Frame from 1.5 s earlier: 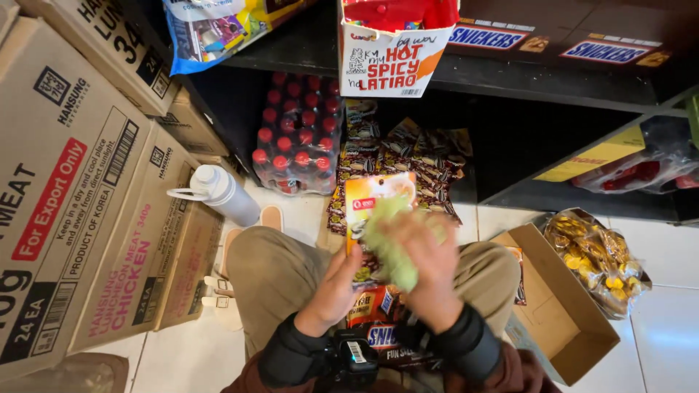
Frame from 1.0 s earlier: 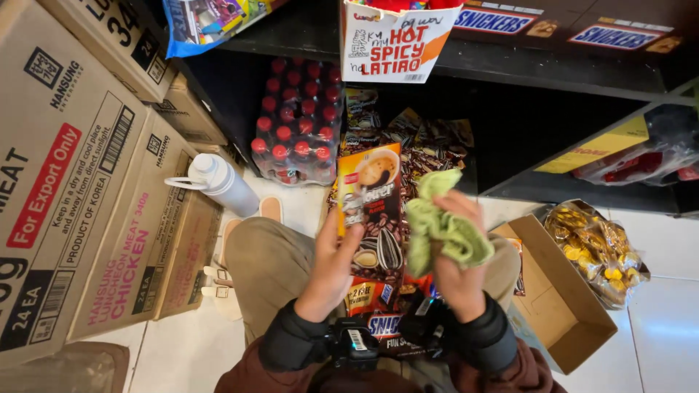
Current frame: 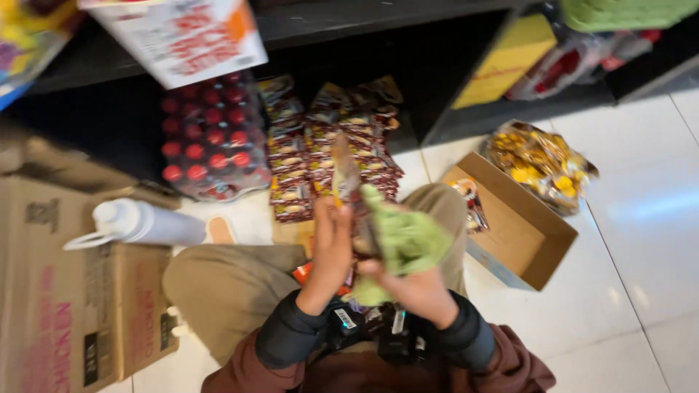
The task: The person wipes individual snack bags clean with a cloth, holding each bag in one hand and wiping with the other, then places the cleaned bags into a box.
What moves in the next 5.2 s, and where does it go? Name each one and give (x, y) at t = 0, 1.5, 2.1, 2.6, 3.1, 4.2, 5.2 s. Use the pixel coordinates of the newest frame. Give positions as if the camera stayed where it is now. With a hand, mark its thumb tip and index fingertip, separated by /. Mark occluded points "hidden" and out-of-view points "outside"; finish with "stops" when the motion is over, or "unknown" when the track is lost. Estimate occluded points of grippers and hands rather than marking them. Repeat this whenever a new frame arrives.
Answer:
green cloth: (402, 242) (395, 195) (363, 185) (371, 184) (365, 188) (300, 275) (310, 244)
sunflower seed snack bag: (355, 207) (477, 241) stops
sunflower seed snack bag: hidden (336, 198) (336, 198) (336, 198) (337, 201) (290, 214) (287, 235)
left hand: (345, 209)/(349, 207) (296, 188)/(303, 186) (312, 189)/(314, 192) (317, 180)/(320, 186) (328, 204)/(323, 200) (268, 234)/(302, 220) (262, 253)/(297, 231)
right hand: (368, 267)/(383, 213) (406, 180)/(390, 175) (357, 177)/(353, 176) (364, 178)/(360, 175) (360, 183)/(352, 182) (298, 287)/(291, 256) (306, 259)/(301, 230)

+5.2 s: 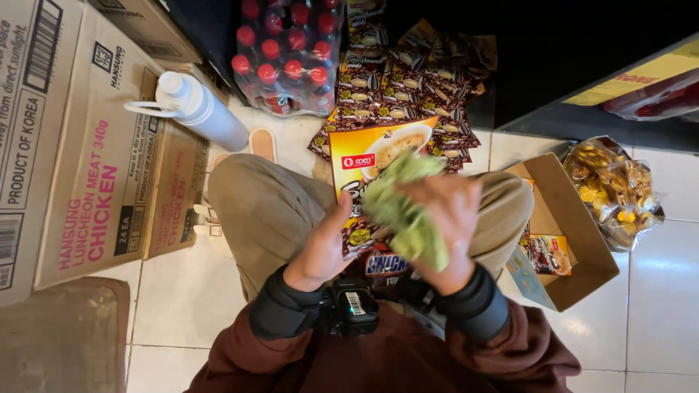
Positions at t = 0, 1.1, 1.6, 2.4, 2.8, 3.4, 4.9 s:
green cloth: (404, 205) (404, 197) (400, 202) (371, 233) (440, 210) (367, 249) (384, 209)
sunflower seed snack bag: (377, 183) (390, 199) (384, 190) (346, 167) (362, 187) (366, 198) (370, 217)
left hand: (344, 193)/(384, 182) (359, 197)/(391, 189) (351, 195)/(386, 183) (314, 177)/(355, 160) (335, 184)/(352, 163) (339, 194)/(381, 174) (339, 196)/(379, 185)
right hand: (392, 219)/(402, 186) (391, 211)/(402, 164) (385, 218)/(394, 175) (374, 241)/(359, 210) (424, 208)/(421, 180) (358, 261)/(356, 226) (375, 229)/(368, 196)

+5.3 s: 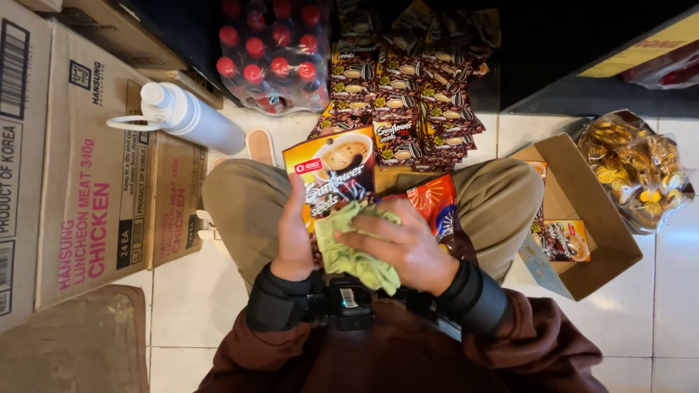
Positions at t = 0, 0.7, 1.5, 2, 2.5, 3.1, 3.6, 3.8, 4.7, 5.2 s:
green cloth: (358, 245) (363, 217) (544, 276) (695, 385) (586, 339) (622, 258) (425, 135) (410, 147) (399, 144) (393, 160)
sunflower seed snack bag: (336, 191) (334, 198) (465, 215) (656, 320) (607, 304) (583, 285) (555, 263) stops
sunflower seed snack bag: (398, 142) (398, 142) (398, 142) (398, 142) (398, 142) (398, 142) (398, 142) (398, 142) (378, 157) (345, 170)
left hand: (294, 167)/(333, 135) (293, 169)/(333, 131) (450, 201)/(462, 151) (633, 325)/(637, 304) (584, 268)/(561, 247) (557, 144)/(558, 145) (354, 120)/(355, 123) (364, 142)/(364, 143) (376, 155)/(372, 155) (336, 165)/(354, 164)
right hand: (364, 249)/(342, 231) (361, 238)/(346, 211) (486, 270)/(499, 251) (659, 347)/(696, 337) (612, 332)/(607, 320) (652, 252)/(634, 230) (428, 126)/(420, 117) (404, 143)/(401, 136) (395, 132)/(382, 132) (385, 150)/(378, 134)

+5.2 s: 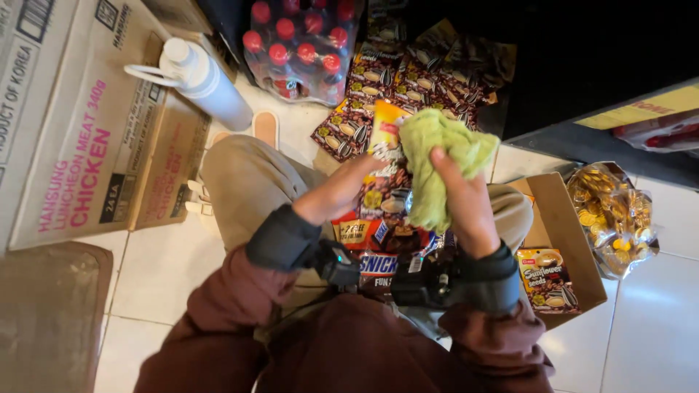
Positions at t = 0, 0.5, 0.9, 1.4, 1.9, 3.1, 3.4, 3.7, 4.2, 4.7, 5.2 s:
green cloth: (442, 162) (393, 201) (386, 205) (421, 175) (394, 198) (409, 178) (368, 223) (389, 198) (382, 227) (427, 217) (373, 222)
sunflower seed snack bag: (388, 166) (382, 162) (375, 152) (381, 193) (393, 183) (375, 210) (358, 175) (373, 195) (349, 169) (362, 187) (375, 169)
left hand: (380, 159)/(397, 161) (366, 177)/(399, 158) (359, 172)/(394, 152) (370, 193)/(401, 178) (369, 200)/(400, 199) (361, 203)/(388, 193) (338, 167)/(370, 158) (346, 178)/(370, 155) (315, 152)/(338, 112) (338, 158)/(362, 148) (333, 176)/(378, 164)
right hand: (439, 150)/(430, 135) (386, 222)/(384, 179) (384, 220)/(384, 183) (412, 191)/(415, 153) (390, 210)/(389, 174) (395, 200)/(400, 160) (372, 237)/(363, 208) (376, 223)/(371, 187) (382, 240)/(366, 215) (403, 228)/(406, 189) (372, 242)/(377, 200)

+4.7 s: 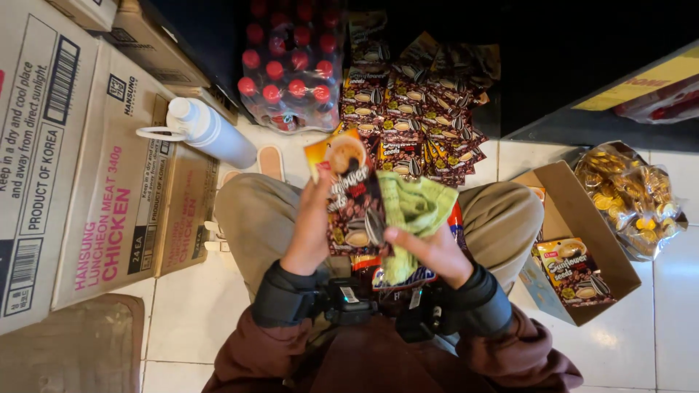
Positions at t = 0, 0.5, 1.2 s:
green cloth: (413, 216) (359, 225) (373, 213)
sunflower seed snack bag: (349, 194) (361, 176) (353, 192)
left hand: (321, 168)/(344, 157) (319, 186)/(362, 171) (337, 202)/(373, 189)
right hand: (390, 229)/(390, 191) (361, 246)/(359, 204) (361, 229)/(367, 193)

